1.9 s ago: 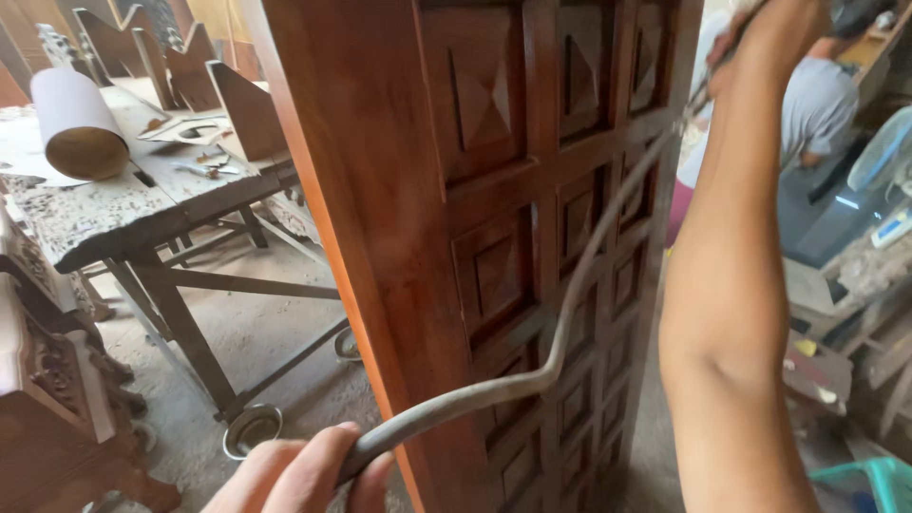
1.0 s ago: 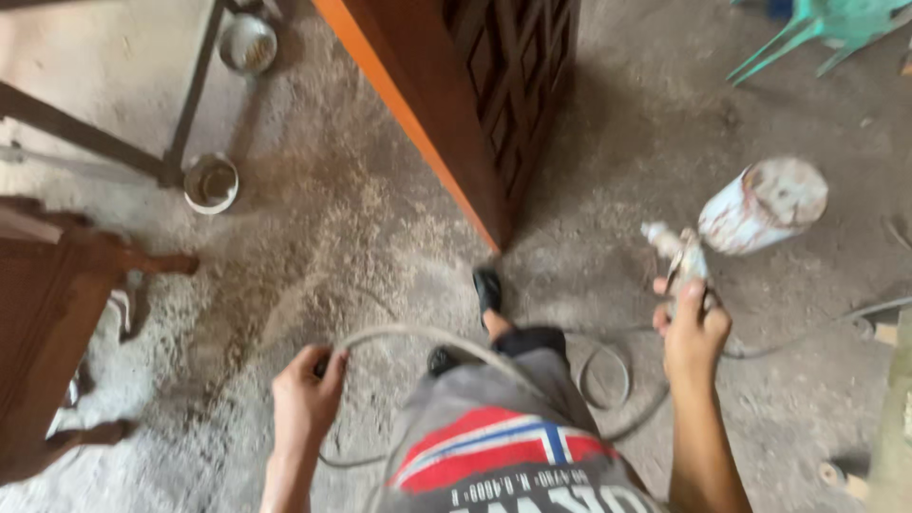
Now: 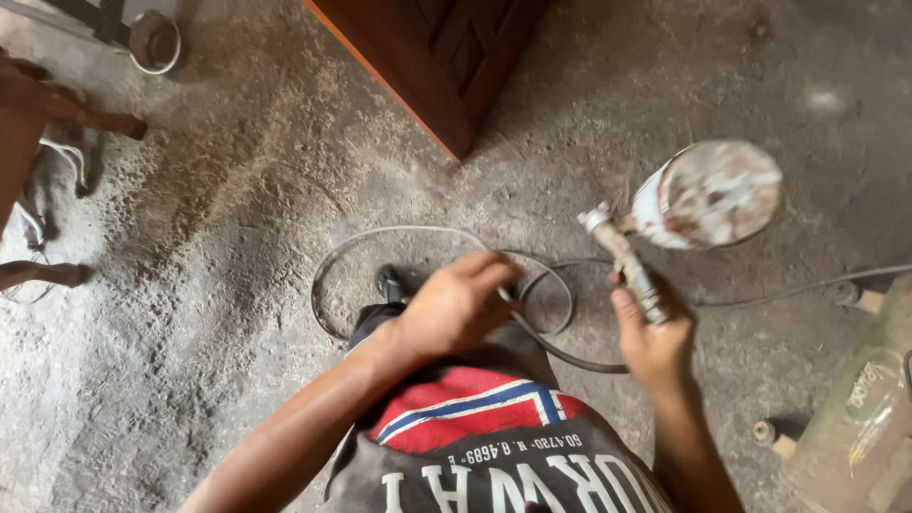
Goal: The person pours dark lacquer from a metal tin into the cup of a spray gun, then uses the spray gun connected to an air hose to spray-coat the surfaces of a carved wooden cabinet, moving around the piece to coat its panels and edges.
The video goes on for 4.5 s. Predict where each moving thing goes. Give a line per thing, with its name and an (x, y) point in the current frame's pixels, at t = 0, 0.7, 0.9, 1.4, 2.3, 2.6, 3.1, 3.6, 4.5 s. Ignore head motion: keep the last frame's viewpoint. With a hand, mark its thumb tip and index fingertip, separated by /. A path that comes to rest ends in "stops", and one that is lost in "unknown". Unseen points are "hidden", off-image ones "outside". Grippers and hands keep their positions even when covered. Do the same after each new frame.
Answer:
metal spray gun with stained white cup: (648, 225) (644, 263) (647, 251) (907, 123) outside outside outside outside (493, 1)
long grey air hose: (534, 335) (449, 292) (449, 292) (596, 307) (463, 204) (475, 159) (483, 134) (483, 126) (489, 135)
left hand: (503, 313)/(512, 282) (633, 378)/(664, 359) (642, 374)/(667, 356) (562, 293)/(577, 272) (396, 224)/(376, 228) (413, 187)/(396, 194) (426, 163)/(413, 176) (435, 162)/(421, 175) (441, 161)/(426, 175)
right hand: (619, 290)/(621, 273) (618, 343)/(614, 328) (614, 334)/(612, 325) outside/(834, 174) (549, 51)/(544, 59) outside outside outside (522, 42)/(522, 30)

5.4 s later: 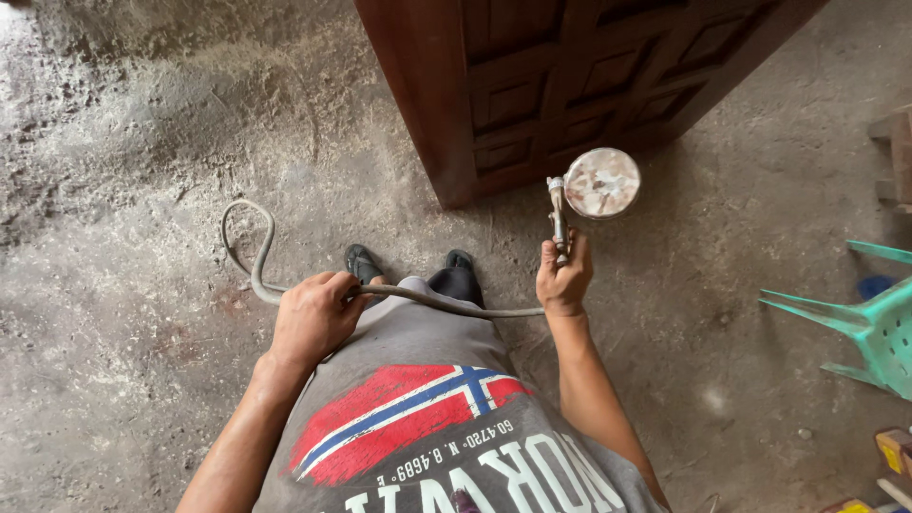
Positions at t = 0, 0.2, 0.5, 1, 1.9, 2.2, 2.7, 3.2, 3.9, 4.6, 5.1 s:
metal spray gun with stained white cup: (577, 197) (573, 197) (549, 204) (494, 205) (493, 200) (496, 186) (505, 166) (516, 153) (616, 6) outside outside
long grey air hose: (435, 304) (432, 304) (393, 288) (336, 263) (323, 253) (323, 238) (326, 233) (329, 227) (330, 226) (332, 218) (331, 200)
left hand: (368, 294)/(353, 295) (366, 296)/(350, 293) (335, 278)/(320, 272) (270, 238)/(256, 231) (257, 217)/(248, 208) (257, 198)/(248, 188) (260, 192)/(252, 183) (259, 186)/(252, 176) (248, 156)/(248, 141) (243, 151)/(245, 137) (239, 138)/(241, 124)
right hand: (546, 235)/(561, 228) (538, 231)/(558, 223) (512, 235)/(536, 225) (452, 222)/(479, 224) (451, 210)/(471, 218) (437, 211)/(473, 210) (448, 194)/(479, 198) (447, 187)/(480, 189) (522, 86)/(526, 108) (533, 29)/(540, 75) outside/(524, 49)

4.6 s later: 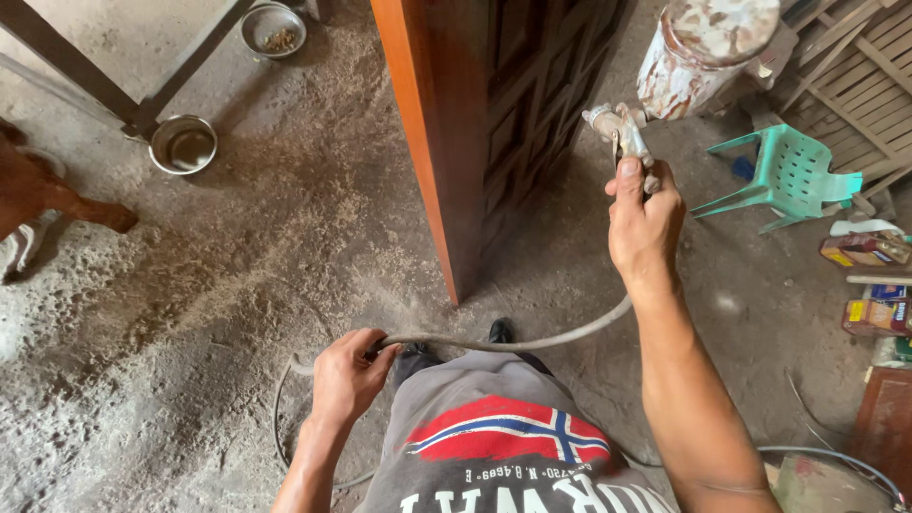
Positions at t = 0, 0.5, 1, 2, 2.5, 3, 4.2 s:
metal spray gun with stained white cup: (667, 94) (682, 78) (751, 45) (684, 32) (691, 22) outside outside
long grey air hose: (492, 346) (491, 332) (514, 312) (525, 263) (510, 254) (527, 228) (586, 177)
left hand: (396, 346)/(384, 335) (399, 336)/(387, 326) (421, 320)/(408, 312) (448, 268)/(434, 259) (434, 247)/(421, 239) (449, 231)/(437, 226) (518, 200)/(503, 196)
right hand: (631, 156)/(621, 174) (632, 157)/(629, 167) (686, 112)/(684, 117) (641, 91)/(646, 96) (640, 78)/(649, 89) (679, 49)/(683, 65) outside/(707, 2)

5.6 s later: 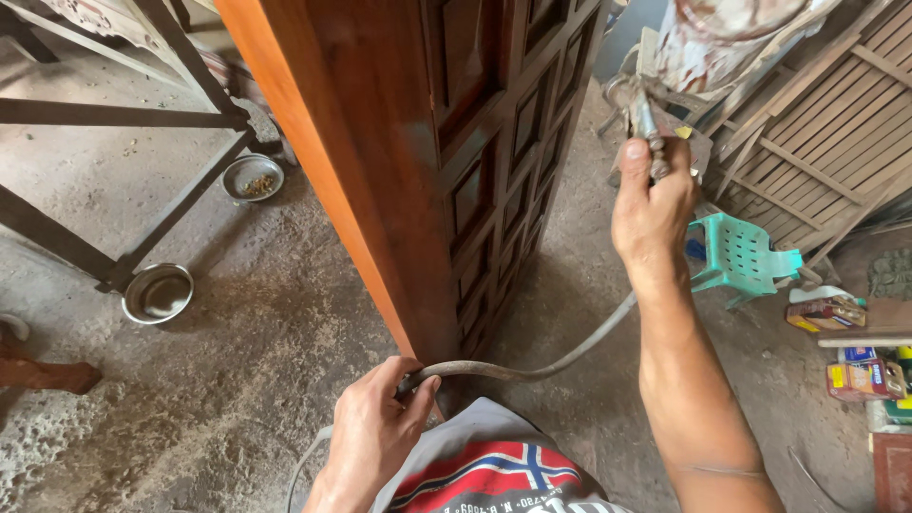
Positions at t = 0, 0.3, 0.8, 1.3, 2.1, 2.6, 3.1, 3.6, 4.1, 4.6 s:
metal spray gun with stained white cup: (678, 74) (688, 47) (740, 15) (792, 41) (722, 92) (729, 215) (678, 240) (684, 145) (749, 70) (728, 9)
long grey air hose: (520, 375) (530, 363) (573, 384) (570, 400) (549, 407) (558, 447) (557, 459) (586, 453) (592, 405) (623, 361)
left hand: (435, 380)/(420, 367) (438, 381)/(424, 366) (441, 385)/(427, 365) (440, 388)/(425, 370) (437, 390)/(422, 375) (439, 397)/(423, 383) (443, 399)/(429, 384) (452, 399)/(437, 383) (457, 393)/(441, 374) (498, 381)/(478, 369)
right hand: (634, 139)/(644, 142) (667, 104)/(666, 100) outside/(724, 51) (832, 76)/(734, 92) (748, 161)/(680, 150) (781, 334)/(694, 277) (722, 355)/(659, 320) (717, 192)/(678, 214) (749, 91)/(701, 123) (743, 12)/(705, 68)

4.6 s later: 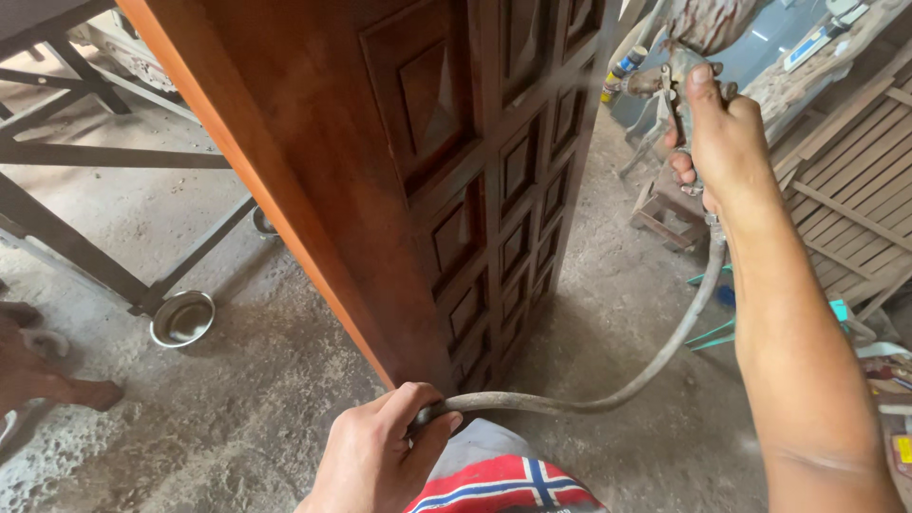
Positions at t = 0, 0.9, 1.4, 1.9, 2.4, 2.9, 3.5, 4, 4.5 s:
metal spray gun with stained white cup: (687, 63) (689, 29) (701, 3) (609, 199) (723, 66) outside outside outside outside
long grey air hose: (584, 408) (564, 334) (559, 324) (516, 424) (549, 396) (600, 250) (618, 234) (599, 284) (687, 169)
left hand: (453, 421)/(435, 407) (472, 386)/(454, 375) (454, 388)/(436, 373) (433, 411)/(416, 396) (399, 354)/(380, 329) (396, 251)/(361, 223) (413, 230)/(373, 201) (383, 226)/(343, 195) (401, 190)/(351, 165)
right hand: (699, 65)/(673, 116) (673, 61)/(669, 87) (684, 35)/(678, 62) (590, 249)/(603, 254) (701, 130)/(675, 154) outside outside outside outside

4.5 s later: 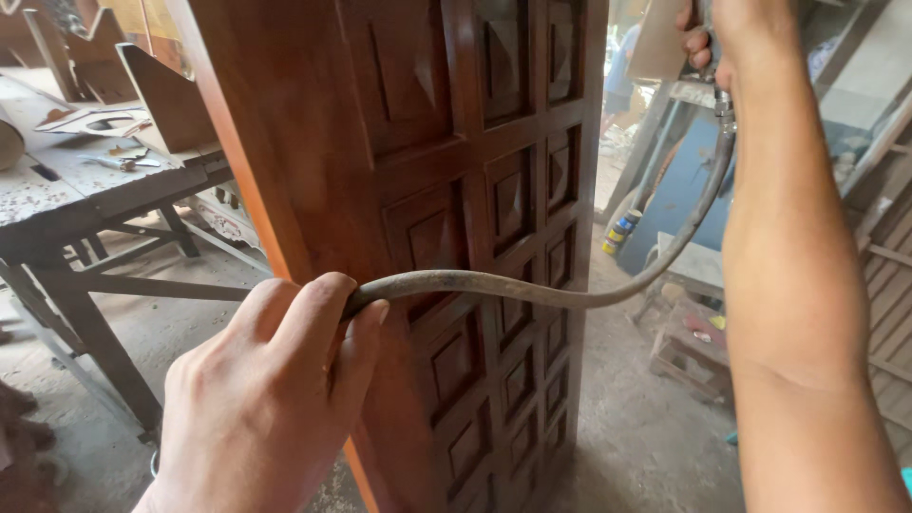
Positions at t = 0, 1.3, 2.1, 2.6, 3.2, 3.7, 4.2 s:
metal spray gun with stained white cup: (710, 43) (664, 54) (660, 43) (655, 82) (610, 172) (585, 131) (656, 70)
long grey air hose: (570, 299) (589, 367) (595, 397) (551, 441) outside outside outside
left hand: (375, 308)/(344, 292) (441, 334)/(403, 336) (434, 363)/(398, 363) (391, 392)/(359, 382) (346, 416)/(316, 396) (317, 428)/(286, 416) (295, 415)/(251, 405)
right hand: outside/(689, 2) (702, 65)/(640, 86) (681, 46)/(643, 91) (671, 87)/(643, 132) (635, 193)/(617, 229) (598, 125)/(593, 173) (728, 13)/(639, 81)

